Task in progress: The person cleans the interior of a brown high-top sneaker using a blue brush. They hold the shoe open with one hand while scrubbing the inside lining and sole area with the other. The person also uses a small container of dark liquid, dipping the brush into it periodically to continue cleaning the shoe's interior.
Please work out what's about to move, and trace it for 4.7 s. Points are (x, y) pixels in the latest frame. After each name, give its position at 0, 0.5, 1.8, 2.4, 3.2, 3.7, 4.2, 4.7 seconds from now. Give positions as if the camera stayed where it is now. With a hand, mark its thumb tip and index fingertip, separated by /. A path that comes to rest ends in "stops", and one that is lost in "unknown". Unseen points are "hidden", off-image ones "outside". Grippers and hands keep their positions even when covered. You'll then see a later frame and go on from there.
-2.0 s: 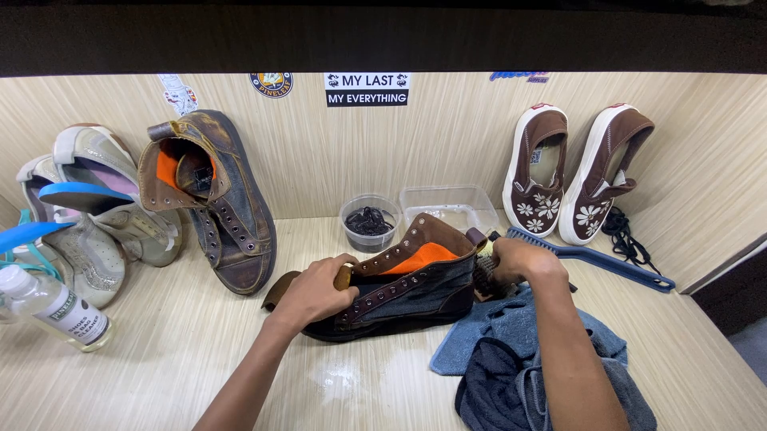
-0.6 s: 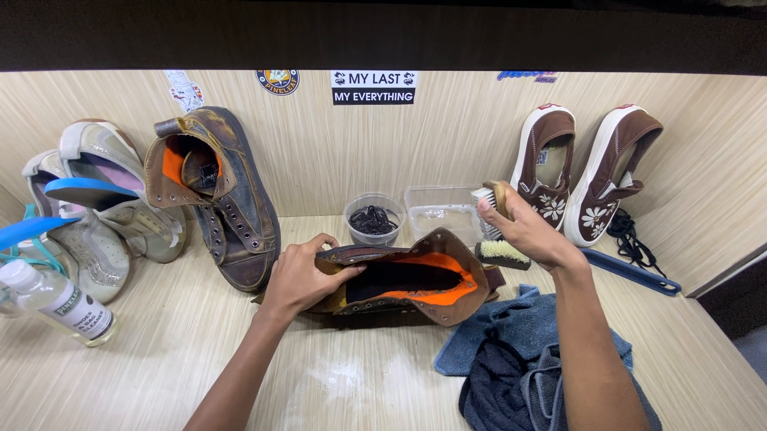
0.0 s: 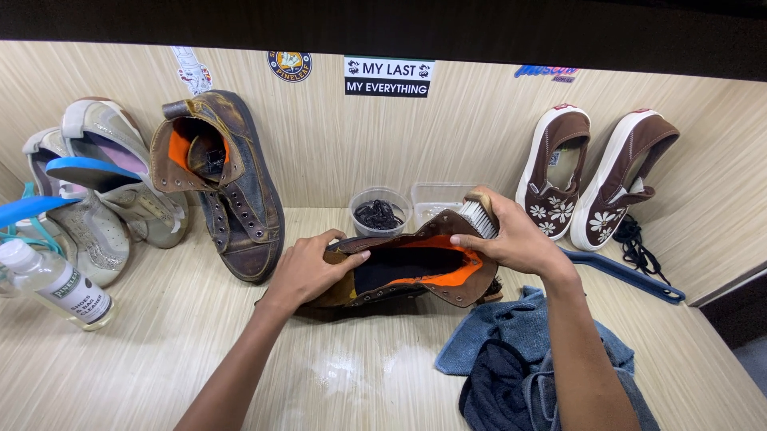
brown high-top sneaker with orange lining: (386, 274) (380, 286) (377, 307) (374, 304) (381, 309) stops
wooden brush with white bristles: (479, 215) (495, 205) (423, 278) (430, 240) (388, 307) (399, 312) (400, 311) (404, 286)
left hand: (366, 254)/(344, 244) (349, 284)/(351, 258) (345, 313)/(354, 265) (351, 304)/(358, 274) stops
right hand: (448, 243)/(461, 215) (501, 192)/(492, 192) (422, 296)/(420, 271) (427, 249)/(425, 232) (380, 302)/(384, 309) (387, 314)/(410, 302) (412, 292)/(421, 285) (419, 282)/(425, 278)

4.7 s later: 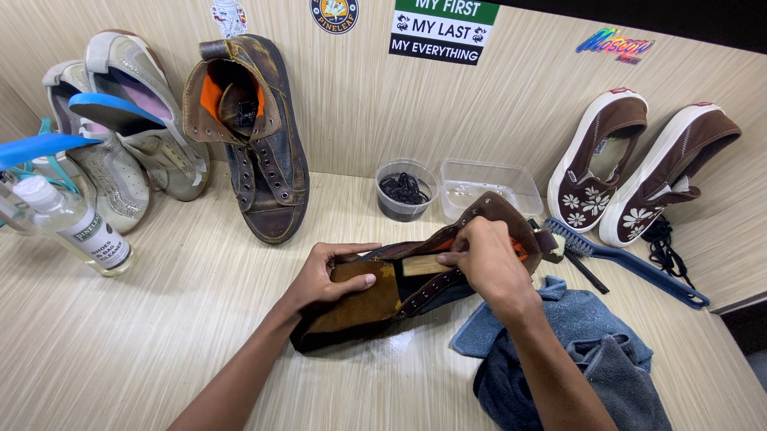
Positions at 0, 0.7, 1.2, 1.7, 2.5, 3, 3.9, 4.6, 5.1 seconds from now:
brown high-top sneaker with orange lining: (407, 283) (405, 282) (397, 274) (395, 272) (399, 276) (398, 274) (394, 284) stops
wooden brush with white bristles: (429, 263) (454, 275) (574, 214) (541, 264) stops
long-handled blue brush: (623, 259) (623, 259) (623, 259) (623, 259) (640, 265) (670, 292) (622, 239) (629, 218) (630, 210)
brown slip-on shoe with white flowers: (596, 160) (596, 160) (596, 160) (596, 160) (596, 160) (596, 160) (571, 155) (569, 173) (583, 170)
left hand: (376, 279)/(383, 242) (375, 278)/(383, 242) (358, 270)/(371, 245) (361, 266)/(368, 238) (359, 269)/(370, 240) (356, 271)/(370, 244) stops
right hand: (443, 261)/(449, 258) (459, 264)/(460, 263) (600, 207)/(594, 201) (555, 262)/(550, 259) (585, 252)/(581, 247) (588, 266)/(607, 259) (563, 216)/(561, 181) (597, 215)/(599, 183) (604, 216)/(606, 186)

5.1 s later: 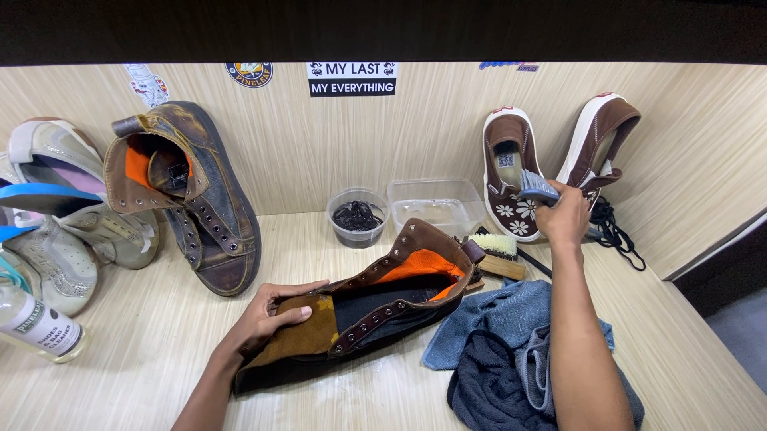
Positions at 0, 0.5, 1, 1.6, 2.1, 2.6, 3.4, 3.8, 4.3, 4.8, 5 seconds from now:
long-handled blue brush: (556, 204) (560, 209) (570, 221) (590, 264) (477, 226) (433, 221) (423, 213) (293, 269) (166, 378) (106, 410) hidden
left hand: (311, 310)/(328, 284) (311, 309)/(328, 284) (311, 309)/(328, 284) (312, 309)/(329, 285) (316, 309)/(328, 280) (317, 307)/(329, 279) (319, 310)/(330, 281) (321, 319)/(336, 284) (326, 341)/(337, 283) (327, 344)/(336, 283) (328, 350)/(337, 285)
right hand: (547, 209)/(543, 181) (543, 207)/(549, 190) (536, 214)/(555, 218) (532, 230)/(524, 217) (458, 199)/(454, 189) (441, 212)/(436, 210) (440, 196)/(438, 181) (461, 222)/(452, 209) (380, 300)/(378, 292) (359, 291)/(369, 299) (392, 282)/(407, 284)

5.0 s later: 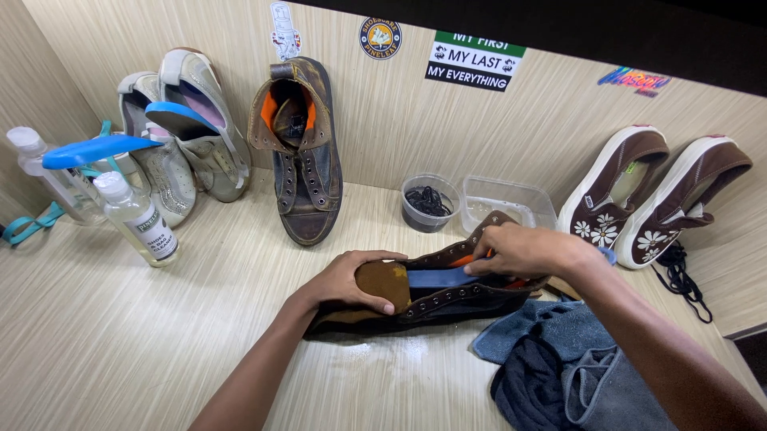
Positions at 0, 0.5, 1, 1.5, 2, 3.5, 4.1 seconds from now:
long-handled blue brush: (497, 269) (476, 264) (499, 275) (518, 267) (562, 251) (497, 267) (549, 248)
right hand: (466, 268)/(475, 274) (436, 273)/(438, 276) (463, 281)/(468, 293) (481, 267)/(481, 266) (516, 256)/(515, 251) (456, 273)/(464, 270) (502, 256)/(511, 252)

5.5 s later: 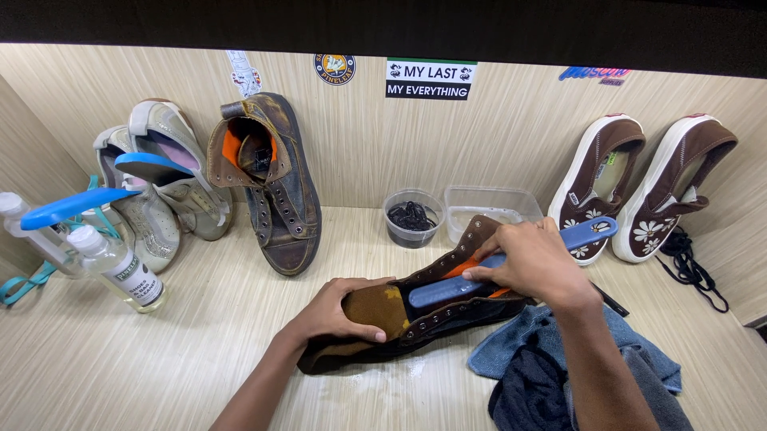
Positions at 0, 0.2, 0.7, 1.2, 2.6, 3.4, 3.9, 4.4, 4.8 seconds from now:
long-handled blue brush: (513, 261) (507, 258) (522, 256) (487, 270) (479, 273) (493, 268) (495, 265) (482, 270) (493, 269)
left hand: (386, 344)/(396, 282) (385, 341)/(396, 284) (386, 340)/(396, 282) (385, 342)/(397, 284) (387, 345)/(396, 285) (382, 342)/(392, 285) (384, 342)/(394, 285) (386, 344)/(396, 280) (397, 361)/(397, 283)
right hand: (473, 272)/(477, 261) (514, 236)/(521, 201) (538, 240)/(594, 213) (484, 266)/(532, 237) (484, 272)/(518, 236) (507, 261)/(552, 237) (505, 255)/(556, 236) (493, 263)/(536, 239) (516, 254)/(552, 236)

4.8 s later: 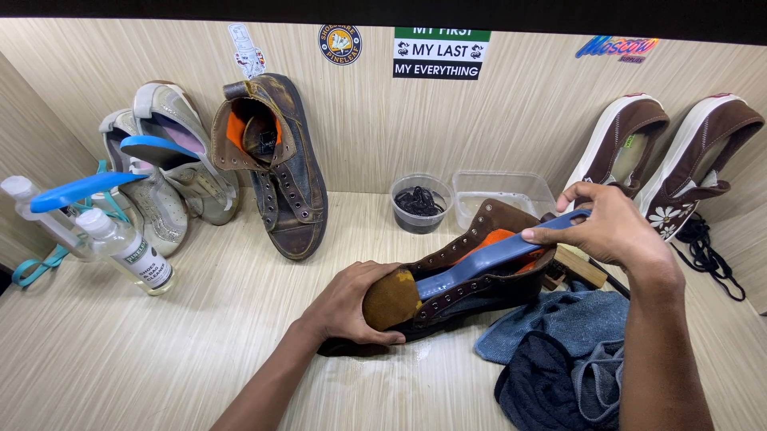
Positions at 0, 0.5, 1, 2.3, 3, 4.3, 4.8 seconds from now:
long-handled blue brush: (501, 254) (519, 247) (514, 247) (524, 252) (517, 255) (512, 261) (507, 261)
right hand: (525, 239)/(563, 221) (553, 232)/(593, 204) (547, 236)/(591, 208) (561, 238)/(613, 212) (547, 242)/(589, 219) (530, 250)/(576, 220) (537, 243)/(590, 215)

